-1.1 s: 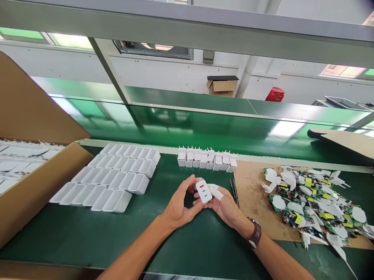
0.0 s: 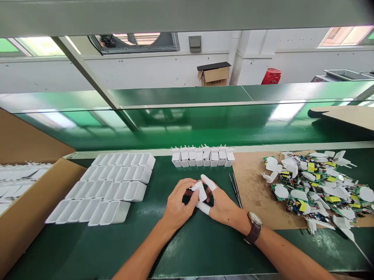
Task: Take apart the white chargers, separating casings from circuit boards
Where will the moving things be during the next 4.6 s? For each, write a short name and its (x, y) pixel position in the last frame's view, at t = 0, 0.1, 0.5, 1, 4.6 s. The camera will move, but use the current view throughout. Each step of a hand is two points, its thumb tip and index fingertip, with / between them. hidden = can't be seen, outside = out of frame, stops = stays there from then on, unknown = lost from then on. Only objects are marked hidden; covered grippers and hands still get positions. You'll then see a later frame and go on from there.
pair of white chargers: (181, 158) (181, 158) (181, 158) (181, 158) outside
left hand: (195, 191)/(197, 187) (194, 189)/(196, 186) (190, 192)/(195, 197) (201, 204)/(206, 174) outside

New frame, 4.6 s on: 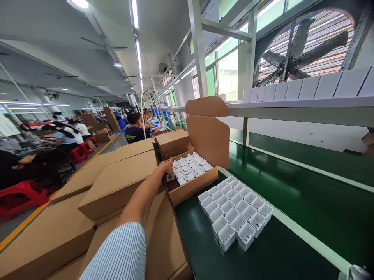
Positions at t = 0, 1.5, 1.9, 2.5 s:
left hand: (176, 170)/(174, 164) (184, 186)/(182, 184) unknown

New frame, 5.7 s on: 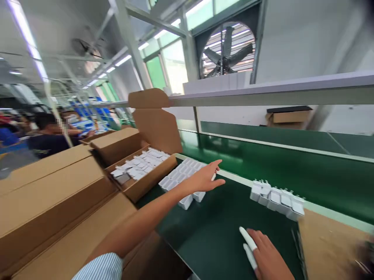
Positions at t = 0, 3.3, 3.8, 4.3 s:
left hand: (224, 182)/(222, 160) (137, 175)/(134, 172) (137, 170)/(133, 165) (228, 179)/(226, 165)

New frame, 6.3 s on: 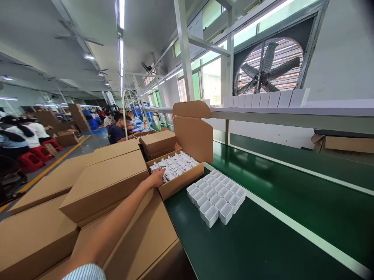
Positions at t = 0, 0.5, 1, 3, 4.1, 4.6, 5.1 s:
white charger casing: (226, 213) (226, 213) (226, 213) (277, 254) (274, 248) (282, 257) (282, 258)
circuit board with plug cap: hidden hidden hidden outside outside (315, 278) (309, 275)
left hand: (167, 178)/(166, 173) (168, 177)/(168, 169) (202, 200)/(203, 190) (280, 263)/(281, 253) (274, 258)/(286, 237) (282, 267)/(290, 236) (285, 270)/(298, 243)

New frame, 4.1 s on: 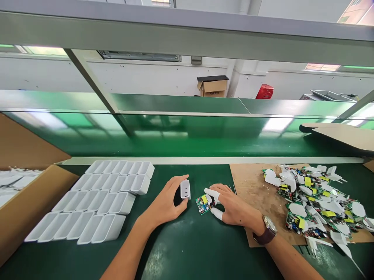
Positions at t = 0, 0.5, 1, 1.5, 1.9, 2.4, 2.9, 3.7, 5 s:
white charger casing: (185, 189) (191, 190) (190, 192) (190, 193) (191, 193) (192, 193) (192, 193) (198, 196) (195, 202)
circuit board with plug cap: (204, 204) (204, 193) (201, 194) (202, 194) (202, 194) (202, 193) (202, 192) (200, 190) (194, 209)
left hand: (185, 198)/(189, 177) (191, 197)/(190, 174) (193, 198)/(194, 177) (193, 199)/(195, 178) (193, 199)/(195, 179) (193, 200)/(195, 178) (193, 199)/(195, 179) (194, 193)/(196, 177) (191, 240)/(201, 189)
right hand: (214, 208)/(204, 197) (212, 200)/(207, 187) (210, 203)/(205, 189) (210, 202)/(205, 187) (210, 202)/(206, 186) (210, 201)/(207, 184) (210, 201)/(207, 184) (211, 199)/(204, 190) (205, 209)/(199, 204)

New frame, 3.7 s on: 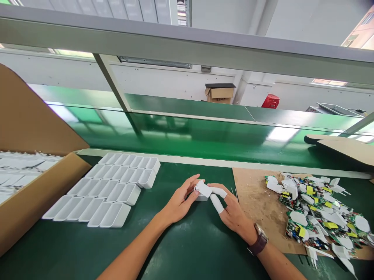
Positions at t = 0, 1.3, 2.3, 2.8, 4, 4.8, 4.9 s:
white charger casing: (201, 194) (198, 199) (192, 196) stops
circuit board with plug cap: (203, 188) (197, 205) (200, 196) (205, 198) (206, 195) stops
left hand: (198, 191)/(200, 176) (192, 235)/(204, 188) (199, 210)/(201, 190) (201, 208)/(202, 190) (198, 200)/(199, 184) (200, 204)/(201, 186) (200, 204)/(201, 186)
right hand: (214, 197)/(207, 188) (207, 207)/(202, 200) (216, 195)/(207, 187) (206, 207)/(204, 187) (212, 206)/(210, 188) stops

